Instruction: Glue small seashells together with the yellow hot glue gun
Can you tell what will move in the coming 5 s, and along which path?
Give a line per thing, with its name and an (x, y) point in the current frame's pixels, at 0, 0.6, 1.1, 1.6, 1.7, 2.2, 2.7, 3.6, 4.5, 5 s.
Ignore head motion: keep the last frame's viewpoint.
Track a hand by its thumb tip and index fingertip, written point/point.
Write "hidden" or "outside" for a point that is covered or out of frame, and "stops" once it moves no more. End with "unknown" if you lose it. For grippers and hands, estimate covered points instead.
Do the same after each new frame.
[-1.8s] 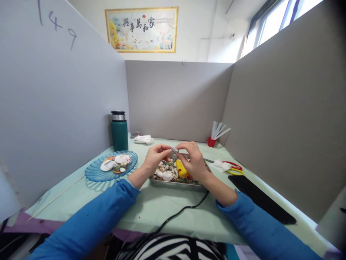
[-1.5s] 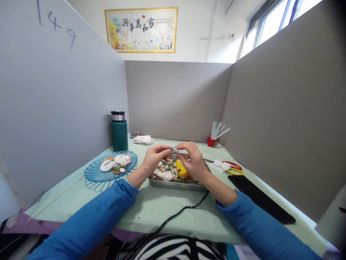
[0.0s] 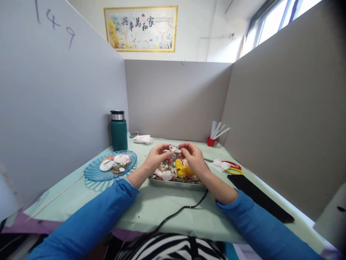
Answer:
small white seashell piece: (172, 148) (169, 152) (171, 153) (174, 154) (175, 155) (173, 151) (173, 153) (172, 153) (173, 154) (172, 157)
small grey speckled seashell: (178, 148) hidden hidden (182, 160) (178, 153) (177, 151) (176, 153) hidden hidden hidden
left hand: (174, 153)/(173, 148) (177, 157)/(176, 152) (178, 158)/(175, 163) (179, 158)/(179, 161) (178, 157)/(180, 157) (173, 152)/(176, 148) (176, 154)/(176, 151) (177, 155)/(177, 152) (179, 156)/(178, 153) (175, 153)/(173, 153)
right hand: (181, 149)/(180, 148) (182, 147)/(181, 150) (192, 176)/(190, 178) (185, 163)/(189, 165) (180, 157)/(183, 159) (181, 151)/(181, 151) (178, 154)/(179, 154) (179, 155)/(177, 157) (180, 155)/(179, 158) (178, 156)/(177, 156)

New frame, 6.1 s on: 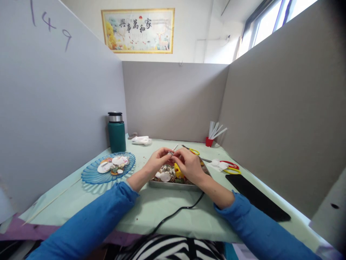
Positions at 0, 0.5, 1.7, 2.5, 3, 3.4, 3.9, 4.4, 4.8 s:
yellow hot glue gun: (178, 171) (178, 171) (178, 171) (182, 169) (195, 142) (185, 152) stops
small white seashell piece: (170, 155) (170, 154) (170, 154) (169, 152) (167, 150) stops
left hand: (174, 155)/(174, 153) (174, 155)/(175, 154) (173, 155)/(174, 153) (170, 151)/(171, 150) (169, 149)/(168, 149) (165, 148)/(166, 146) stops
right hand: (175, 157)/(175, 158) (175, 158)/(174, 156) (176, 157)/(173, 156) (188, 176)/(187, 169) (188, 150)/(188, 146) (181, 161)/(180, 161) stops

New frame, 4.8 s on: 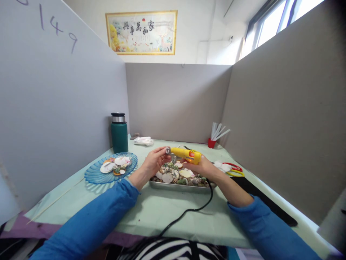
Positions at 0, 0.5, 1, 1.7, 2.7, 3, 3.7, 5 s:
yellow hot glue gun: (188, 155) (188, 154) (187, 155) (187, 155) (188, 154) (187, 155) (187, 155) (186, 163)
right hand: (184, 166)/(182, 163) (183, 165)/(182, 163) (184, 166)/(181, 163) (184, 166)/(182, 164) (184, 164)/(182, 163) (183, 165)/(182, 163) (183, 166)/(181, 164) (185, 169)/(188, 168)

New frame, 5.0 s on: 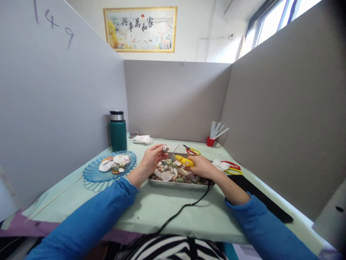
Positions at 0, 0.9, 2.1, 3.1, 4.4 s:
yellow hot glue gun: (185, 162) (182, 171) stops
small white seashell piece: (164, 148) (173, 156) stops
left hand: (166, 147)/(165, 146) (175, 155)/(176, 154) (175, 155)/(175, 153) (176, 157)/(174, 154) (177, 158)/(173, 159)
right hand: (184, 168)/(187, 166) (177, 159)/(174, 156) (176, 160)/(175, 157) (178, 161)/(177, 158) (179, 160)/(177, 159)

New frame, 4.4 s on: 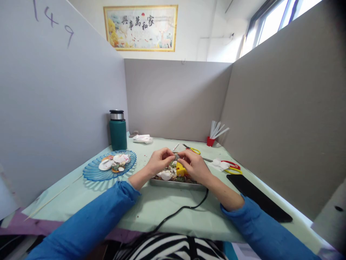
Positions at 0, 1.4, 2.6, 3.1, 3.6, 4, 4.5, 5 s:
left hand: (177, 157)/(173, 158) (179, 159)/(181, 154) (179, 157)/(179, 152) (175, 154)/(179, 156) (177, 157)/(180, 158) (177, 157)/(180, 160) (178, 157)/(180, 162) (176, 156)/(179, 157)

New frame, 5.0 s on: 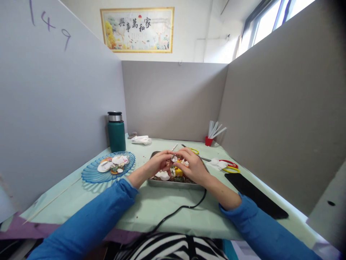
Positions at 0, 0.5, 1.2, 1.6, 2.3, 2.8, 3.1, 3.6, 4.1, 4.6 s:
left hand: (174, 156)/(177, 157) (176, 157)/(177, 156) (177, 160)/(178, 155) (176, 158)/(178, 155) (177, 163)/(179, 156) stops
right hand: (175, 163)/(174, 155) (177, 161)/(177, 155) (179, 158)/(179, 159) (179, 159)/(178, 159) (179, 159)/(178, 161) (180, 158)/(179, 160) (181, 158)/(179, 160) (180, 158)/(177, 160) (179, 158)/(177, 161) (179, 158)/(178, 158)

